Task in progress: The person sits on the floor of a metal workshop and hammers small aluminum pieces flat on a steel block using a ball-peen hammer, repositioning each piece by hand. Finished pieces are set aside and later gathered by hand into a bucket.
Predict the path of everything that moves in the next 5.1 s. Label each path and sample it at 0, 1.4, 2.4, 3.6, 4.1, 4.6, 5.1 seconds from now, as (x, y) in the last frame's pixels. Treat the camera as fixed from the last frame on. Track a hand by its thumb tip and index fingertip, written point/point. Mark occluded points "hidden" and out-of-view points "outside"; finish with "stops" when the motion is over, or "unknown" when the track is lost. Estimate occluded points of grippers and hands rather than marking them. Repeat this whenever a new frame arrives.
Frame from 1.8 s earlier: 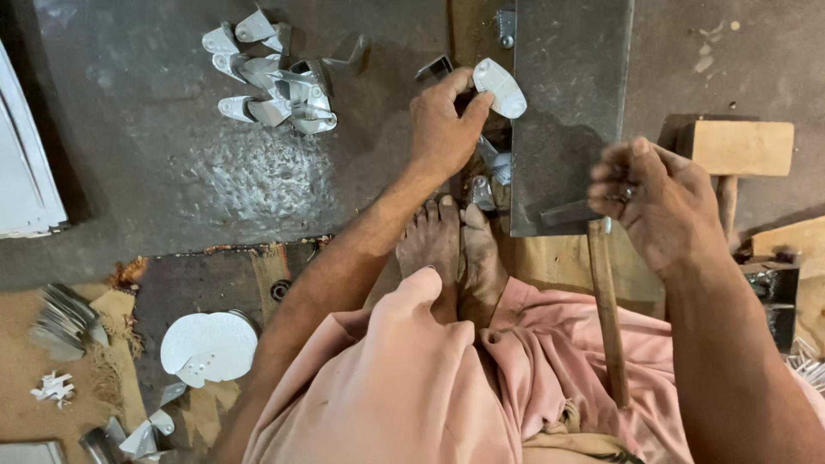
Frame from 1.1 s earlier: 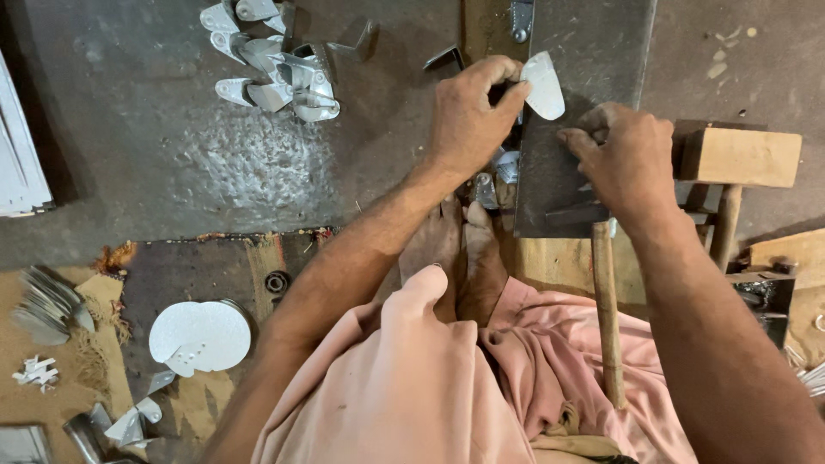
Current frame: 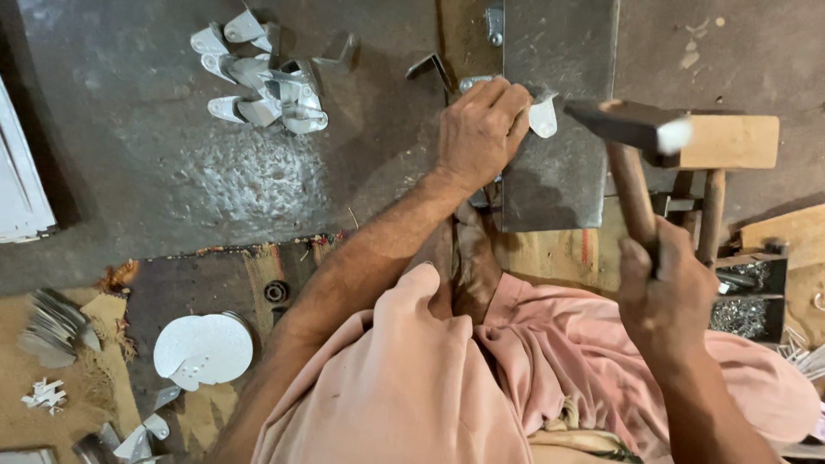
steel hammer with wooden handle: (632, 187) (601, 241) (588, 262) (595, 237) (623, 196) (604, 190) (640, 232)
bent aluminum bracket: (541, 116) (376, 67) (336, 82) stops
bent aluminum bracket: hidden hidden (456, 125) (546, 116) (549, 123) stops
left hand: (527, 108)/(521, 105) (368, 68)/(352, 58) (449, 130)/(450, 127) (531, 111)/(524, 105) (533, 119)/(527, 113) stops
right hand: (624, 231)/(643, 215) (604, 272)/(594, 292) (652, 227)/(647, 247) (604, 291)/(621, 290) (618, 249)/(633, 238) (619, 248)/(632, 250) (601, 241)/(613, 248)

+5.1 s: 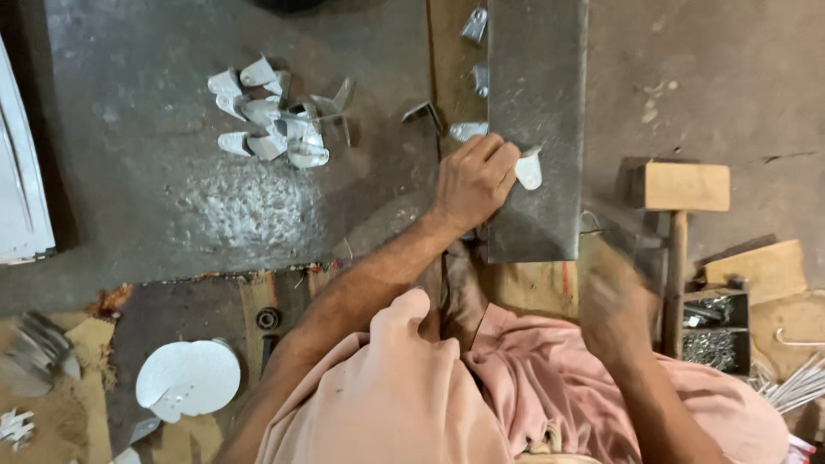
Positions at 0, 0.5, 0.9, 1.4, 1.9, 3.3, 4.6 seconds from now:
steel hammer with wooden handle: (614, 264) (571, 300) (571, 300) (571, 300) (569, 288) (569, 235) (570, 283)
bent aluminum bracket: (528, 168) (525, 185) (498, 159) (502, 137) (521, 162) (511, 166) hidden
left hand: (513, 163)/(511, 157) (531, 158)/(561, 137) (487, 153)/(481, 141) (490, 138)/(479, 129) (512, 160)/(502, 151) (494, 163)/(490, 157) (414, 123)/(415, 85)
right hand: (580, 272)/(591, 280) (616, 297)/(595, 313) (573, 287)/(562, 279) (535, 184)/(535, 172) (565, 325)/(595, 321) (572, 282)/(588, 286) (614, 293)/(610, 281)

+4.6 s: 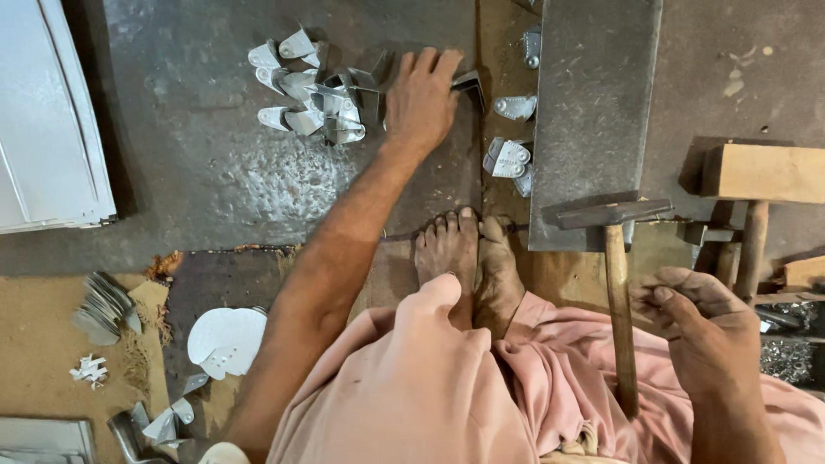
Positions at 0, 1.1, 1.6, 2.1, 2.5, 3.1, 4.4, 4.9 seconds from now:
steel hammer with wooden handle: (616, 275) (616, 275) (617, 268) (657, 213) (645, 207) (622, 227) (615, 289) (620, 272)
bent aluminum bracket: (470, 84) (493, 85) (565, 128) (570, 137) (569, 134) (560, 141) (564, 115) (575, 141)
left hand: (453, 97)/(457, 55) (494, 98)/(490, 100) (553, 123)/(546, 114) (554, 134)/(549, 127) (552, 131)/(545, 130) (543, 138)/(551, 124) (554, 110)/(539, 100) (567, 131)/(553, 128)
right hand: (667, 291)/(663, 277) (579, 152)/(588, 142) (605, 308)/(636, 313) (657, 270)/(670, 260) (654, 268)/(642, 269) (619, 270)/(624, 285) (591, 157)/(601, 147) (611, 312)/(639, 314)

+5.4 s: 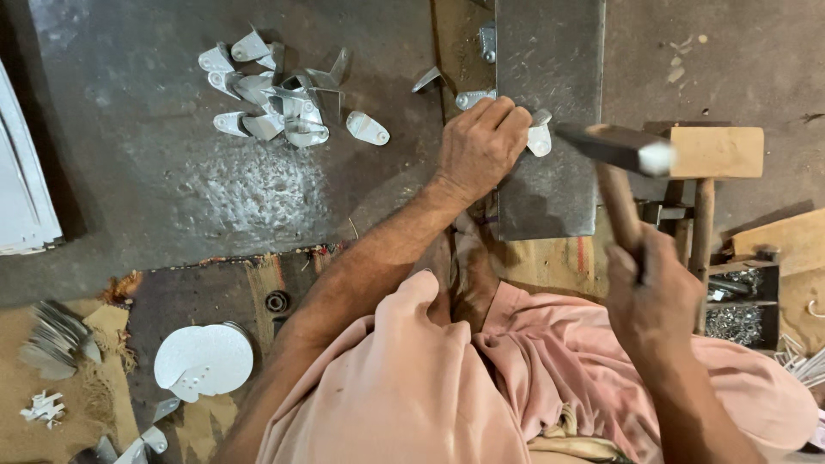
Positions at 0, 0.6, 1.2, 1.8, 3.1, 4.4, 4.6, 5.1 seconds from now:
steel hammer with wooden handle: (617, 200) (770, 301) (584, 267) (584, 267) (596, 249) (580, 220) (580, 253) (580, 253)
bent aluminum bracket: (539, 134) (539, 134) (358, 136) (339, 130) stops
bent aluminum bracket: (427, 80) (427, 80) (427, 80) (436, 71) (535, 138) (527, 135) (538, 136) (528, 148)
left hand: (523, 123)/(518, 123) (522, 125)/(512, 132) (341, 121)/(341, 112) (422, 60)/(435, 55) (523, 132)/(516, 126) (501, 127)/(509, 115) (511, 123)/(536, 111) (517, 135)/(524, 105)
right hand: (614, 241)/(630, 226) (669, 258)/(658, 272) (653, 282)/(636, 265) (645, 284)/(641, 271) (599, 299)/(611, 295) (564, 257)/(566, 252) (612, 276)/(619, 270) (719, 314)/(726, 309)

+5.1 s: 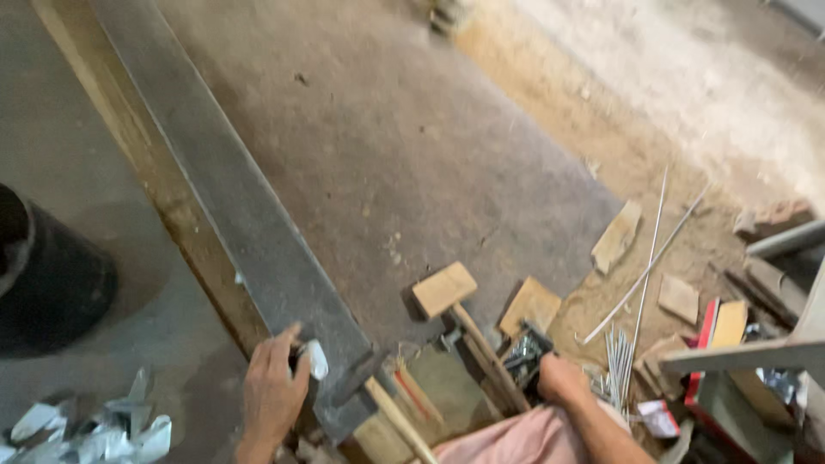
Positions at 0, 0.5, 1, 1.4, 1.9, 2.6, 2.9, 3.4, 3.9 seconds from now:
steel hammer with wooden handle: (389, 410) (389, 410) (389, 410) (389, 410) (389, 410) (384, 352) (377, 355) (408, 324) (427, 391)
bent aluminum bracket: (314, 360) (268, 359) (272, 348) (280, 329) (307, 339) (311, 345) (310, 346) (308, 347) (198, 382)
left hand: (306, 354)/(299, 333) (261, 362)/(251, 352) (266, 355)/(253, 351) (271, 335)/(259, 333) (298, 340)/(291, 337) (302, 344)/(293, 347) (297, 346)/(291, 346) (295, 345)/(288, 351) (188, 385)/(175, 382)
right hand: (545, 378)/(547, 370) (567, 351)/(566, 359) (375, 334)/(372, 330) (326, 346)/(322, 340) (413, 423)/(420, 386) (412, 382)/(424, 374) (401, 382)/(415, 367) (432, 375)/(446, 381) (445, 411)/(450, 428)

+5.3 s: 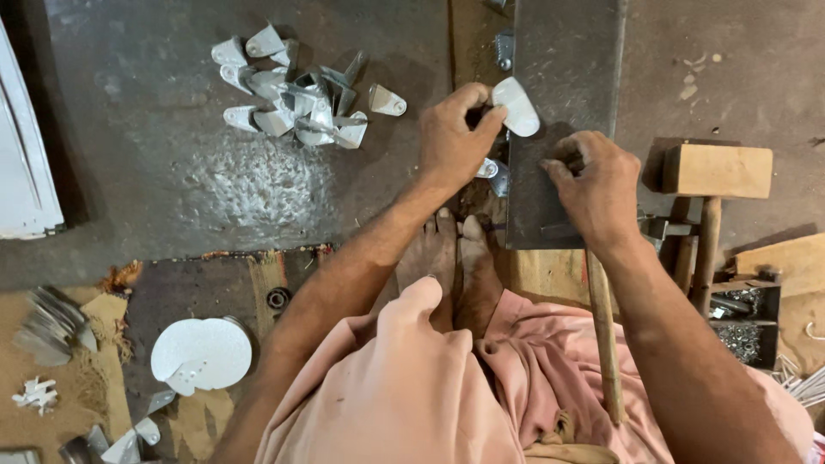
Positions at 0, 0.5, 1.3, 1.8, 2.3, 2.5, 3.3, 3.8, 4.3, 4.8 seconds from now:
steel hammer with wooden handle: (601, 296) (601, 296) (632, 242) (665, 241) (602, 258) (596, 293) (596, 293) (596, 293) (604, 267) (592, 215)
bent aluminum bracket: (516, 107) (546, 139) (547, 156) (547, 158) (527, 145) (543, 178) (516, 126) (548, 132) (547, 151) (542, 154)
left hand: (503, 109)/(492, 101) (533, 135)/(523, 129) (534, 147)/(526, 143) (533, 150)/(523, 146) (530, 148)/(538, 141) (554, 144)/(573, 131) (503, 122)/(496, 108) (534, 126)/(525, 119) (537, 139)/(528, 136) (533, 148)/(528, 143)
right hand: (547, 162)/(559, 150) (648, 214)/(640, 218) (630, 281)/(642, 273) (637, 279)/(656, 285) (599, 293)/(598, 307) (636, 307)/(624, 302) (583, 176)/(582, 181) (619, 164)/(621, 166) (605, 314)/(622, 322) (610, 268)/(622, 264)

